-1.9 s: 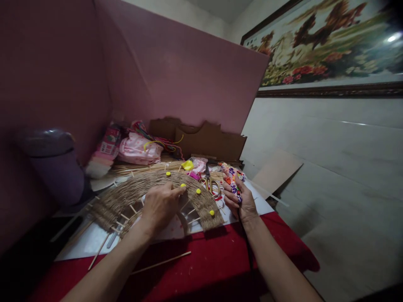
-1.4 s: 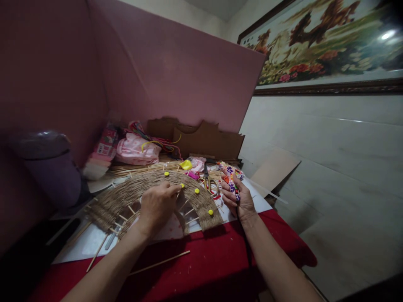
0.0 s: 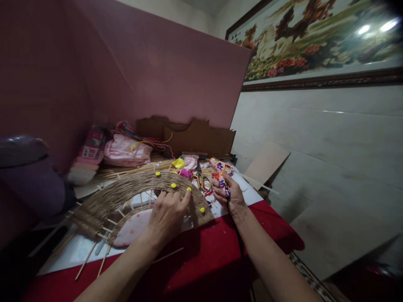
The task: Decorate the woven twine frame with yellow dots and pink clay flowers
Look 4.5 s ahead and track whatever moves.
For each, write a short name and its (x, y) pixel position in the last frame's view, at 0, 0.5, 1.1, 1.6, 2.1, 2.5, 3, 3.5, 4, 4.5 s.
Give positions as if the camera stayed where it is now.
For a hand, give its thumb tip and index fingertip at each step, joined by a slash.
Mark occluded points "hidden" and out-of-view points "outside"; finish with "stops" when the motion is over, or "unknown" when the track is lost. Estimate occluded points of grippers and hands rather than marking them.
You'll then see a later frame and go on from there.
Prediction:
floral hot glue gun: (220, 176) (221, 176) (219, 177) (215, 180) stops
yellow clay lump: hidden hidden (175, 189) (180, 193) (141, 178) (145, 180) (146, 181) (147, 181) hidden hidden
left hand: (179, 204)/(189, 191) (183, 199)/(189, 193) (178, 190)/(177, 185) (182, 195)/(182, 194) (148, 181)/(154, 177) (149, 185)/(157, 183) (149, 185)/(157, 182) (149, 184)/(157, 179) (162, 181)/(158, 184) (176, 191)/(175, 189)
right hand: (222, 171)/(217, 177) (222, 171)/(216, 174) (221, 172)/(214, 176) (219, 175)/(215, 187) (220, 175)/(211, 184) (220, 175)/(209, 180) stops

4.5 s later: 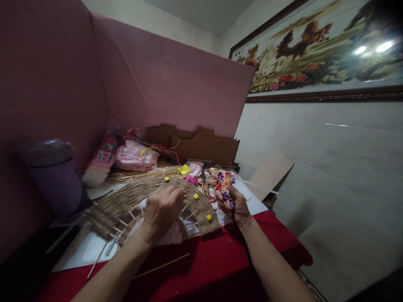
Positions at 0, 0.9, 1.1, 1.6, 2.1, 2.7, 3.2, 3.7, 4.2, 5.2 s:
floral hot glue gun: (224, 185) (232, 198) (236, 196) (240, 202) (243, 207) stops
yellow clay lump: hidden hidden hidden hidden (181, 188) hidden hidden hidden (181, 195) (185, 196)
magenta clay packet: hidden hidden hidden hidden (167, 211) (172, 222) (170, 220) (168, 216) (167, 210) hidden
left hand: (184, 195)/(183, 194) (182, 192)/(177, 195) (180, 191)/(176, 192) (176, 189)/(180, 186) (182, 189)/(183, 190) (193, 200)/(191, 207) (192, 199)/(190, 201) (188, 198)/(183, 198) (182, 190)/(177, 193) (187, 195)/(184, 196)
right hand: (227, 180)/(216, 187) (240, 206)/(233, 198) (243, 201)/(237, 193) (244, 210)/(240, 198) (226, 202)/(222, 200) (193, 207)/(192, 207) (192, 205)/(190, 206) (187, 202)/(187, 200) (182, 197)/(181, 195) (189, 199)/(187, 198)

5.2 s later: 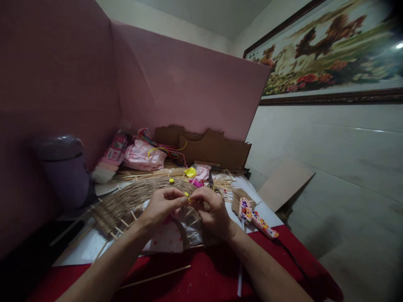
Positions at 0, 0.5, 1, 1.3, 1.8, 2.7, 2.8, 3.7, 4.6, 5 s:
yellow clay lump: (189, 200) (190, 202) (194, 197) (196, 194) (199, 189) (203, 184) (203, 184) (206, 181) (206, 181) hidden
left hand: (191, 199)/(187, 199) (193, 201)/(186, 203) (195, 202)/(187, 203) (192, 203)/(187, 203) (188, 195)/(184, 191) (181, 186)/(181, 195) (183, 189)/(181, 194) (186, 192)/(177, 199) (187, 196)/(182, 195) (191, 199)/(189, 191)
right hand: (192, 203)/(191, 203) (192, 205)/(190, 204) (193, 205)/(191, 207) (193, 205)/(192, 207) (200, 190)/(204, 190) (206, 185)/(202, 182) (206, 185)/(203, 183) (208, 183)/(206, 181) stops

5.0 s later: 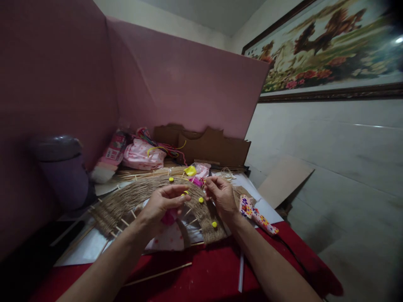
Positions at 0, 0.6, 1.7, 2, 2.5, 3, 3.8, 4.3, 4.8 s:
left hand: (191, 198)/(189, 190) (189, 195)/(185, 195) (156, 187)/(157, 184) (155, 188)/(159, 186) (153, 190)/(156, 190) (151, 191)/(156, 190) (146, 193)/(155, 189) (148, 186)/(153, 186) (147, 190)/(152, 191)
right hand: (207, 179)/(206, 182) (209, 179)/(206, 180) (208, 179)/(206, 182) (205, 181)/(203, 185) (201, 184)/(201, 189) stops

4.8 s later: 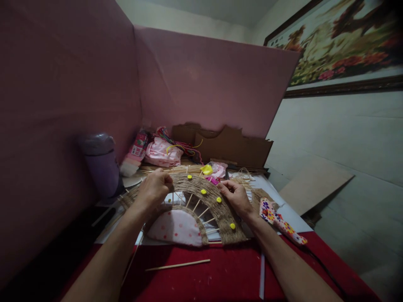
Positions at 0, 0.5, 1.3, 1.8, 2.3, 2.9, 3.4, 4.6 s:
fan-shaped woven twine frame: (181, 201) (181, 201) (182, 201) (180, 199) (198, 165) (196, 185) (196, 203) (193, 200)
left hand: (168, 185)/(172, 186) (171, 177)/(169, 179) (163, 179)/(168, 175) (158, 164)/(162, 160) (153, 183)/(155, 183) unknown
right hand: (219, 185)/(217, 189) (218, 185)/(218, 191) (217, 186)/(219, 195) (220, 186)/(226, 195) (253, 171)/(245, 178) (247, 176)/(242, 182) (227, 187)/(233, 193) (223, 183)/(228, 192)

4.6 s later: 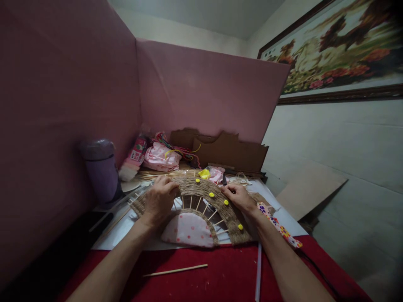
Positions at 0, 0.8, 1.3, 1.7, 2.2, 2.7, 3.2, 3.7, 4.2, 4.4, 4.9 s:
floral hot glue gun: (276, 224) (276, 224) (276, 224) (276, 224) (276, 224) (276, 224) (276, 224) (276, 224) (276, 224) (276, 224) (268, 218)
small yellow clay dot: hidden (180, 190) (181, 192) (180, 189) (179, 184) (177, 177) stops
left hand: (177, 188)/(178, 192) (178, 190)/(179, 195) (179, 190)/(179, 195) (182, 196)/(180, 198) (176, 187)/(178, 188) (176, 180)/(176, 179) stops
right hand: (221, 187)/(225, 197) (220, 187)/(226, 197) (221, 187)/(227, 197) (221, 187)/(227, 197) (223, 186)/(227, 196) (243, 174)/(244, 176) (276, 192)/(272, 193) (285, 219)/(273, 210) (225, 259)/(223, 257) (240, 241)/(229, 241) (275, 233)/(265, 212)

